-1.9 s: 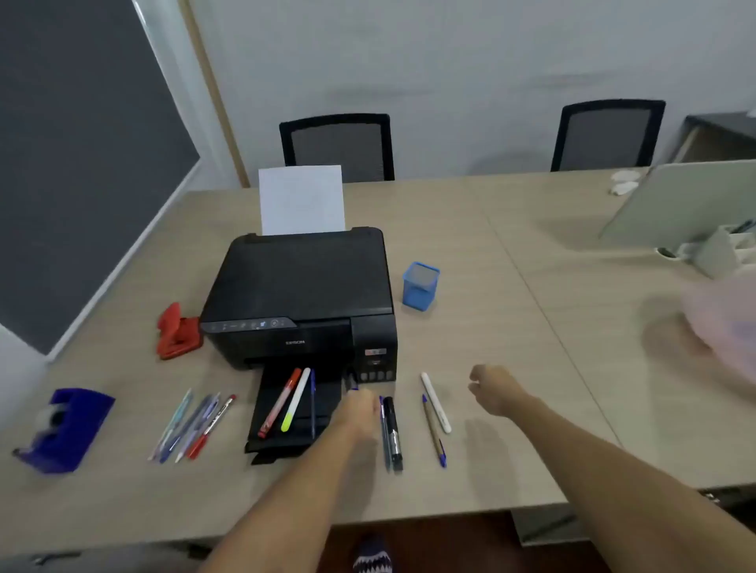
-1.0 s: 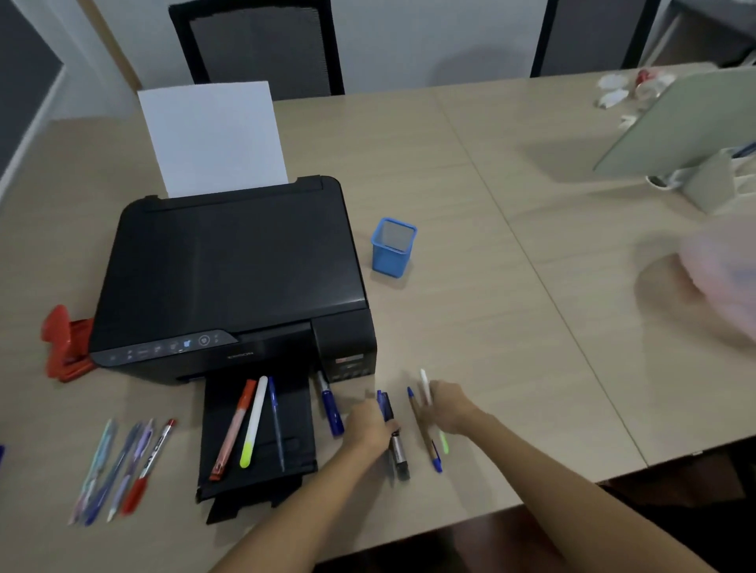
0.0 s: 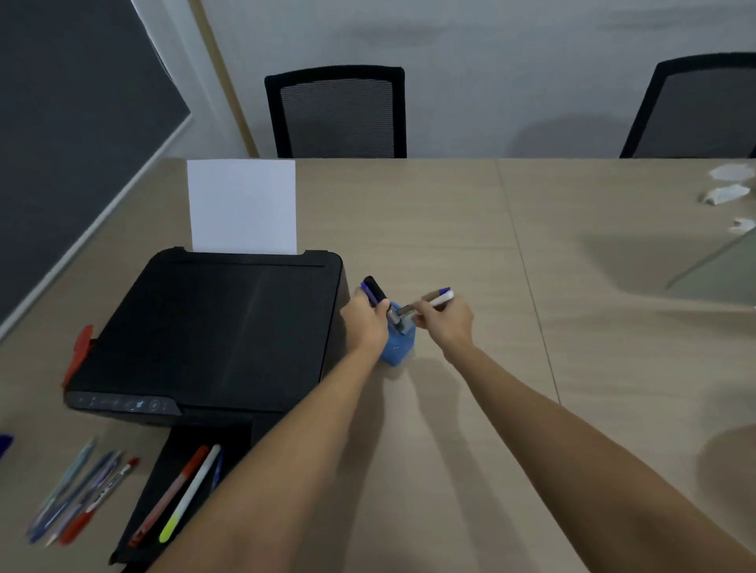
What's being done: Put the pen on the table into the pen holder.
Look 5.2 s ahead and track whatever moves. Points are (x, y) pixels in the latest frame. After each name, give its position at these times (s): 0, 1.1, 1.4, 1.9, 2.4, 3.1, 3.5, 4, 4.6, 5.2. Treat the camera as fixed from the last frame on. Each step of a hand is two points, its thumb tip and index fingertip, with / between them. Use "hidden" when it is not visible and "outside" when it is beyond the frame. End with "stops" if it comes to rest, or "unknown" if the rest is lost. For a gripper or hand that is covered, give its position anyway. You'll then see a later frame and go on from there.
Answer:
white pen and blue-capped pen bunch: (428, 305) (397, 322) (397, 322) (397, 322) (397, 322) (397, 322) hidden hidden hidden hidden
orange marker and white-yellow highlighter bunch: (180, 494) (180, 494) (179, 490) (186, 478) (135, 488) (144, 437) (350, 314) (356, 322) (362, 332) hidden
blue marker: (256, 502) (256, 502) (257, 490) (229, 493) (214, 472) (263, 450) (407, 329) (403, 326) stops
thin blue pen: (217, 473) (217, 473) (217, 473) (217, 473) (228, 468) (248, 459) (418, 356) hidden hidden hidden
left hand: (383, 301)/(375, 303) (145, 482)/(146, 490) (161, 497)/(161, 483) (182, 499)/(177, 479) (119, 512)/(130, 492) (157, 448)/(169, 447) (349, 314)/(353, 320) (381, 335)/(372, 326) (301, 288)/(309, 278) (4, 450)/(14, 449)
right hand: (419, 305)/(419, 313) (306, 510)/(304, 522) (267, 504)/(285, 497) (228, 518)/(238, 518) (211, 501)/(237, 483) (255, 496)/(248, 479) (406, 345)/(401, 348) (395, 317)/(406, 314) (352, 271)/(355, 278) (35, 388)/(42, 400)

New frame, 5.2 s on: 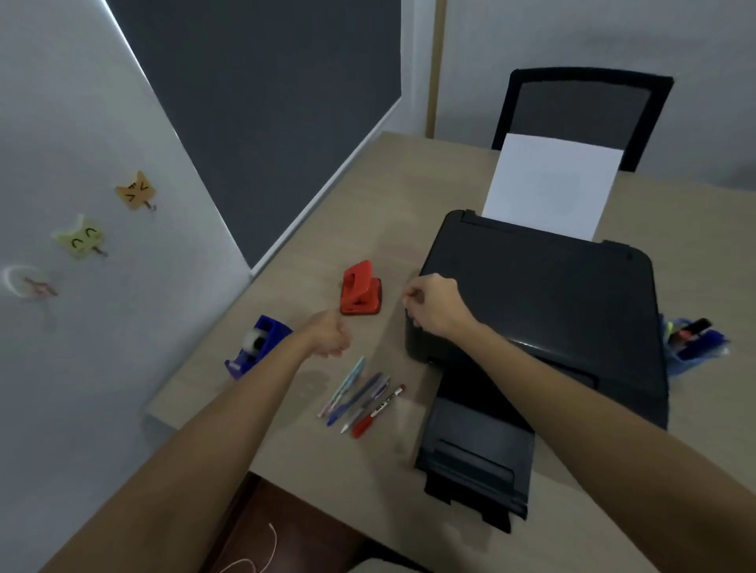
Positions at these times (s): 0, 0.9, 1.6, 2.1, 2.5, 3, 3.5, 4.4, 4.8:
mint green pen: (341, 386) (345, 380) (600, 230) (740, 280) (729, 294) (711, 314) hidden hidden hidden
red and white pen: (378, 411) (383, 417) (739, 269) (711, 338) (697, 347) (705, 340) stops
pair of blue-grey pens: (353, 399) (353, 399) (353, 399) (353, 399) (353, 399) (353, 399) (361, 401) (354, 385) (350, 311)
lilac pen: (365, 405) (365, 405) (365, 405) (365, 405) (365, 405) (365, 405) (365, 405) (374, 413) (391, 352)
left hand: (345, 342)/(348, 344) (337, 381)/(335, 376) (589, 234)/(592, 155) (710, 279)/(729, 267) (680, 301)/(689, 305) (479, 240)/(483, 228) (347, 394)/(349, 395) (347, 412)/(340, 404) (355, 308)/(366, 305)
right hand: (413, 298)/(410, 310) (389, 396)/(388, 403) outside (745, 342)/(745, 324) (739, 335)/(730, 327) (584, 229)/(576, 223) (388, 380)/(390, 383) (382, 397)/(384, 403) (390, 344)/(393, 338)

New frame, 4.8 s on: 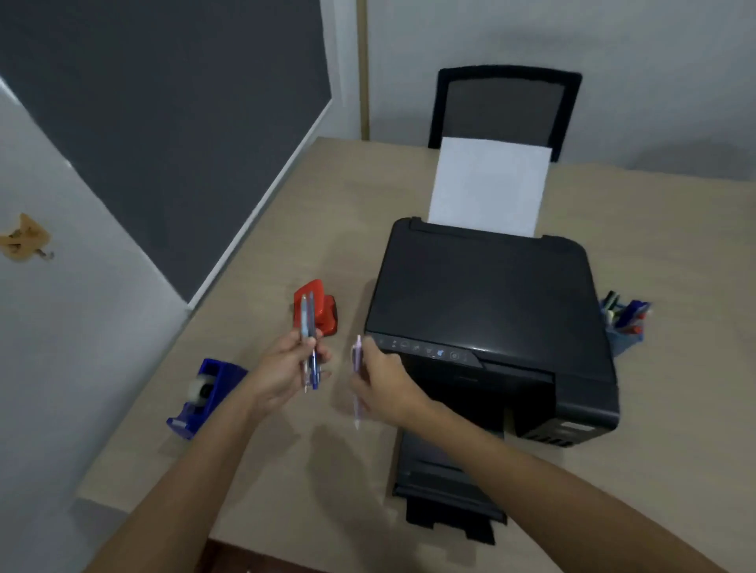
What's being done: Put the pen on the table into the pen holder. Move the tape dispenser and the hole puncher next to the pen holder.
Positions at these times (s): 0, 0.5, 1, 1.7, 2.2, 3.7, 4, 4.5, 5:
pair of blue-grey pens: (310, 343) (613, 269) (621, 296) (628, 309) hidden hidden hidden hidden hidden
lilac pen: (358, 380) (734, 304) (684, 310) (660, 306) hidden hidden hidden hidden hidden
blue tape dispenser: (204, 397) (204, 397) (204, 397) (204, 397) (204, 397) (306, 289) (506, 269) (682, 407) (602, 390)
red hole puncher: (315, 308) (315, 308) (315, 308) (315, 308) (315, 308) (362, 193) (585, 186) outside (677, 357)
left hand: (314, 340)/(326, 336) (632, 278)/(647, 273) (642, 306)/(641, 302) (641, 282)/(624, 273) (532, 216)/(522, 209) (320, 288)/(301, 277) (547, 271)/(521, 251) (749, 422)/(691, 392) (645, 396)/(612, 378)
right hand: (356, 374)/(358, 367) (754, 301)/outside (693, 309)/(679, 314) (679, 312)/(664, 296) (596, 225)/(583, 220) (371, 190)/(381, 183) (601, 182)/(609, 176) outside (692, 359)/(696, 353)

